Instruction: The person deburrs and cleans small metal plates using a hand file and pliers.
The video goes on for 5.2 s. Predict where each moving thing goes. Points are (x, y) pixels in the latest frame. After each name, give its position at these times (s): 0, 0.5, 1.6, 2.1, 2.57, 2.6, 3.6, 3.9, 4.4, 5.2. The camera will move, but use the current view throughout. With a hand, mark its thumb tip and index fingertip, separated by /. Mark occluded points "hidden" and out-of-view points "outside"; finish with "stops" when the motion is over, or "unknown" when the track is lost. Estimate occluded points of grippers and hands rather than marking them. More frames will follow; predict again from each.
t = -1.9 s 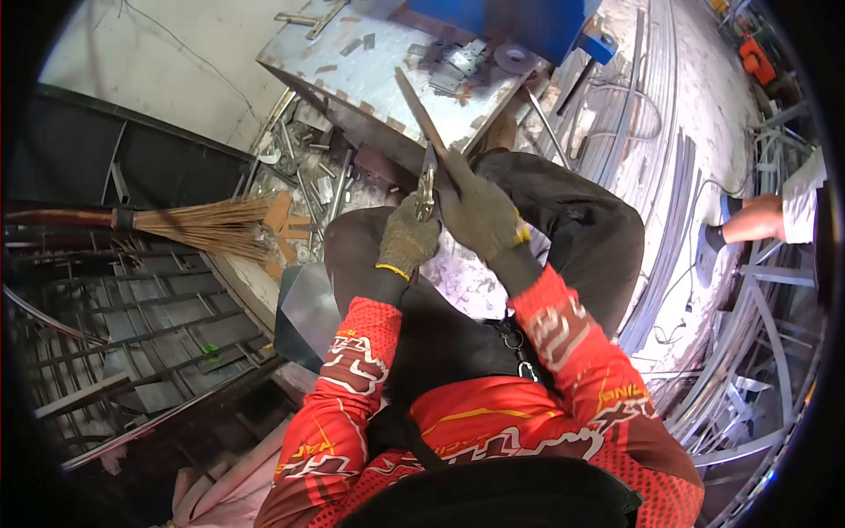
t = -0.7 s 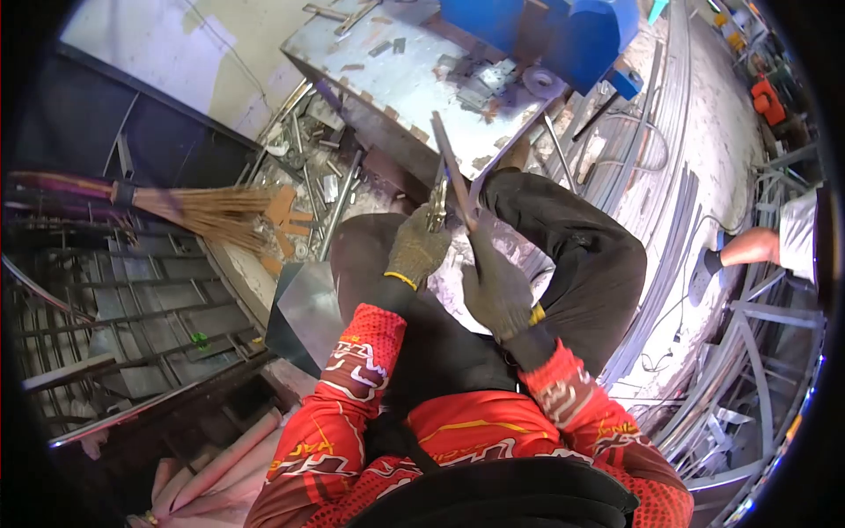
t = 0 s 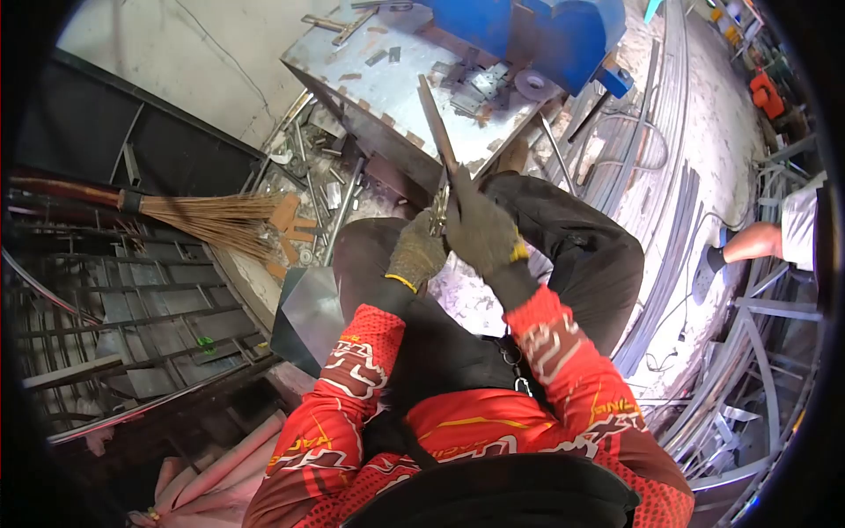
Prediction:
long metal hand file: (441, 139) (448, 144) (443, 149) (446, 155) (449, 146) (453, 159) (456, 184) (442, 138) (494, 177) (450, 161)
left hand: (443, 232)/(439, 216) (441, 233)/(433, 215) (441, 228)/(433, 211) (443, 231)/(431, 211) (443, 231)/(435, 211) (444, 232)/(435, 212) (444, 237)/(431, 214) (444, 234)/(439, 220) (451, 235)/(449, 233) (454, 237)/(451, 233)
right hand: (451, 214)/(464, 174) (461, 217)/(469, 178) (455, 220)/(464, 176) (457, 226)/(465, 183) (458, 218)/(467, 177) (463, 233)/(472, 189) (466, 261)/(472, 215) (459, 196)/(464, 156) (508, 254)/(520, 210) (481, 244)/(477, 197)

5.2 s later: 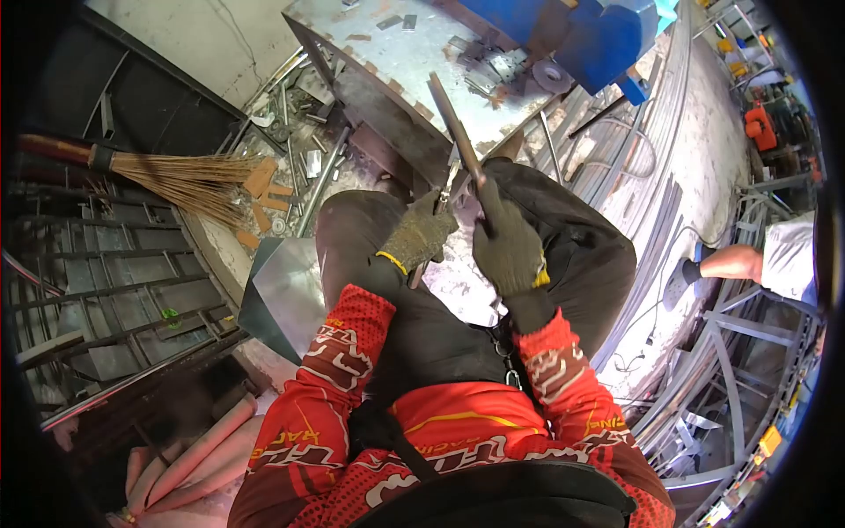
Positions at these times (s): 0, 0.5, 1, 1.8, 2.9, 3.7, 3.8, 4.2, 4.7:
long metal hand file: (462, 139) (465, 130) (515, 196) (475, 106) (488, 113) (484, 126) (484, 140) (484, 148) (459, 120)
steel locking pliers: (440, 203) (446, 200) (436, 194) (450, 203) (459, 215) (430, 196) (431, 196) (430, 194) (447, 203)
small rectangular metal plate: (454, 156) (461, 154) (454, 141) (474, 161) (490, 170) (445, 143) (446, 143) (440, 145) (459, 167)
left hand: (450, 219)/(447, 214) (454, 218)/(451, 217) (450, 212)/(443, 206) (460, 218)/(447, 179) (469, 231)/(462, 188) (443, 214)/(431, 192) (451, 208)/(439, 199) (451, 206)/(430, 189) (453, 214)/(441, 187)
right hand: (483, 228)/(488, 180) (491, 213)/(493, 166) (521, 276)/(535, 237) (492, 154)/(494, 137) (513, 176)/(511, 166) (504, 193)/(518, 150) (500, 217)/(520, 175) (499, 226)/(511, 178) (471, 210)/(481, 153)

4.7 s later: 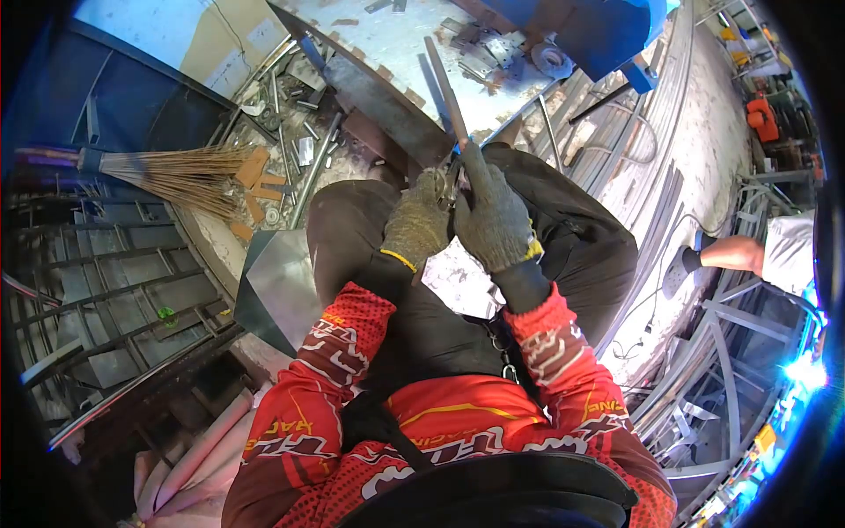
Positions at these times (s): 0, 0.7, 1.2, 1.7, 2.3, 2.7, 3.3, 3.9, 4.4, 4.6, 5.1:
long metal hand file: (453, 108) (463, 156) (508, 145) (458, 108) (459, 152) (458, 114) (464, 157) (463, 137) (456, 129) (456, 124) (464, 121)
small rectangular metal plate: (454, 156) (441, 140) (455, 137) (450, 141) stops
right hand: (466, 203)/(476, 144) (481, 242)/(489, 191) (506, 231)/(519, 188) (471, 194)/(479, 151) (468, 232)/(477, 191) (464, 194)/(474, 156) (468, 240)/(479, 198) (467, 221)/(479, 174) (465, 214)/(474, 164) (465, 205)/(472, 156) (471, 201)/(478, 153)

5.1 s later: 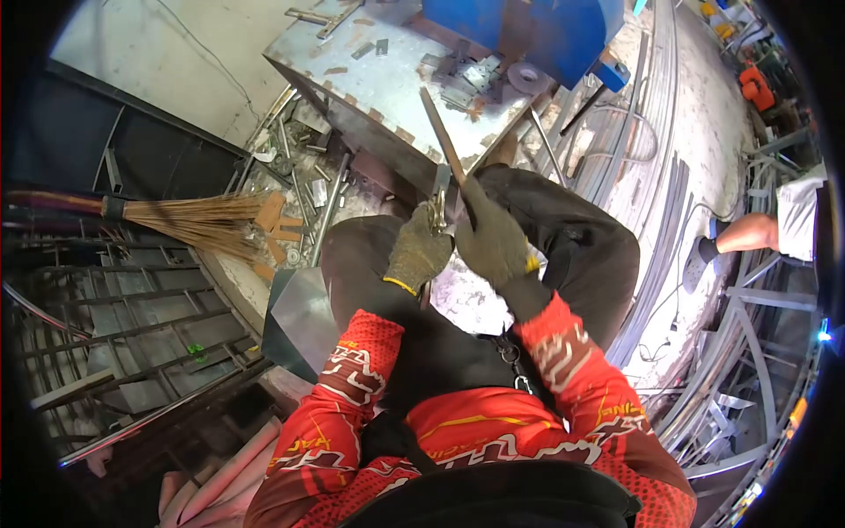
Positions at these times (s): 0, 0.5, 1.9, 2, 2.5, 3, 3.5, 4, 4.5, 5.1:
long metal hand file: (449, 150) (442, 160) (474, 109) (469, 112) (469, 112) (486, 112) (478, 100) (500, 175) (476, 180) (467, 184)
steel locking pliers: (436, 218) (437, 219) (446, 218) (447, 220) (451, 218) (453, 217) (456, 261) (429, 204) stops
small rectangular metal plate: (442, 176) (439, 178) (453, 176) (454, 179) (458, 180) (479, 203) (488, 221) (437, 153) (427, 147) (430, 151)
left hand: (443, 231)/(434, 203) (445, 232)/(436, 203) (458, 236)/(444, 196) (458, 236)/(444, 198) (457, 235)/(448, 200) (463, 231)/(455, 195) (468, 294)/(467, 267) (441, 231)/(414, 208) (444, 220)/(412, 200) (440, 217)/(412, 198)
right hand: (465, 224)/(466, 178) (462, 239)/(461, 193) (472, 201)/(463, 155) (470, 201)/(460, 156) (476, 198)/(463, 154) (488, 209)/(492, 191) (497, 215)/(499, 195) (521, 265)/(531, 213) (495, 273)/(502, 225) (486, 273)/(494, 228)

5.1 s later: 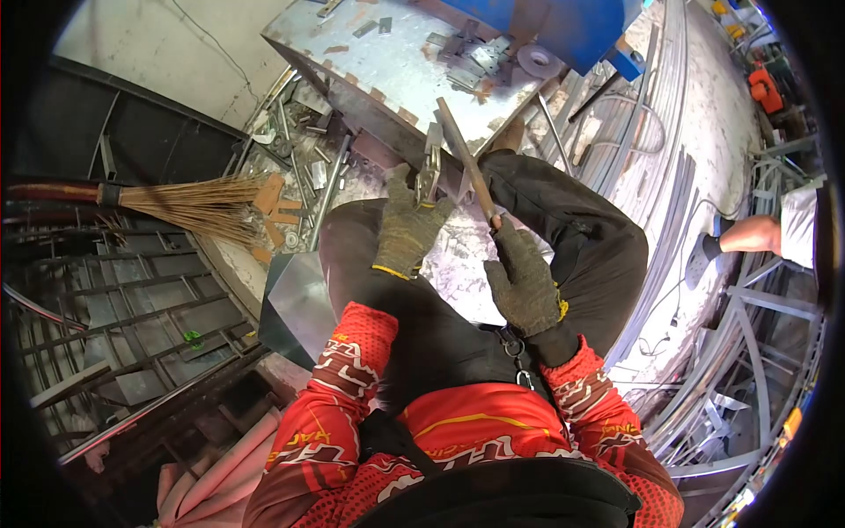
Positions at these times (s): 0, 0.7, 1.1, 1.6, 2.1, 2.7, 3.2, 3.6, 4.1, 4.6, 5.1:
long metal hand file: (473, 169) (432, 120) (463, 175) (448, 156) (455, 162) (446, 145) (466, 179) (455, 162) (455, 146) (444, 132) (441, 126)
steel locking pliers: (426, 186) (429, 201) (433, 202) (427, 194) (434, 200) stops
small rectangular metal plate: (434, 133) (435, 151) (442, 149) (431, 141) (440, 146) (440, 148) (444, 151) (442, 152) (442, 149) stops
left hand: (443, 202)/(414, 182) (441, 219)/(426, 176) (443, 227)/(421, 188) (444, 219)/(424, 186) (446, 225)/(419, 184) (445, 222)/(429, 181) (447, 227)/(423, 185) (444, 227)/(423, 181) (442, 226)/(418, 182) (440, 214)/(430, 190) (443, 221)/(417, 178)
right hand: (491, 263)/(500, 217) (446, 197)/(454, 146) (471, 260)/(482, 211) (465, 233)/(470, 190) (468, 242)/(475, 193) (468, 223)/(468, 176) (485, 259)/(489, 208) (477, 239)/(478, 188) (476, 225)/(475, 179) (464, 207)/(464, 163) (459, 197)/(459, 155)

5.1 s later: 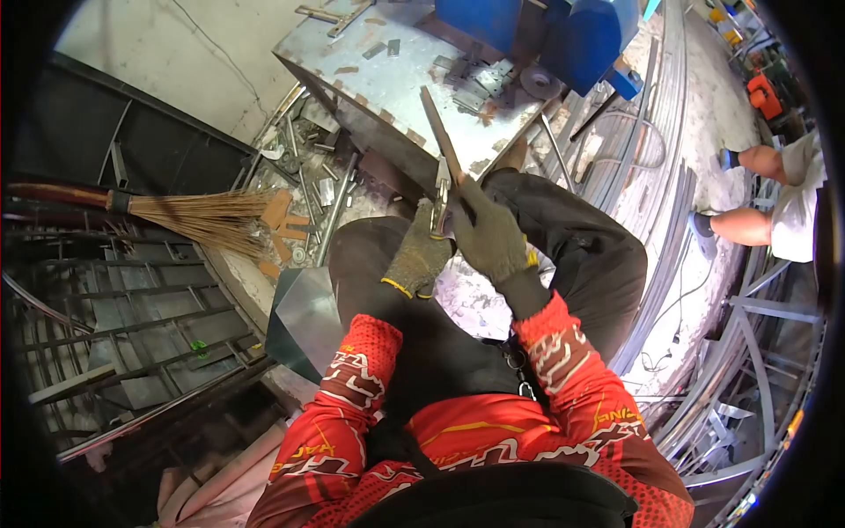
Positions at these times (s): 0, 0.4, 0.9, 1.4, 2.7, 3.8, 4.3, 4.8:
long metal hand file: (448, 148) (440, 142) (443, 151) (452, 170) (455, 157) (450, 173) (445, 146) (455, 144)
left hand: (449, 239)/(423, 197) (446, 235)/(439, 212) (448, 238)/(438, 210) (447, 235)/(438, 208) (451, 243)/(430, 204) (452, 244)/(430, 203) (452, 244)/(435, 210) (451, 242)/(442, 210)
right hand: (464, 216)/(465, 176) (461, 212)/(463, 175) (464, 221)/(461, 186) (476, 241)/(474, 198) (477, 225)/(475, 180) (472, 248)/(474, 205) (466, 210)/(465, 178) (478, 205)/(476, 167)

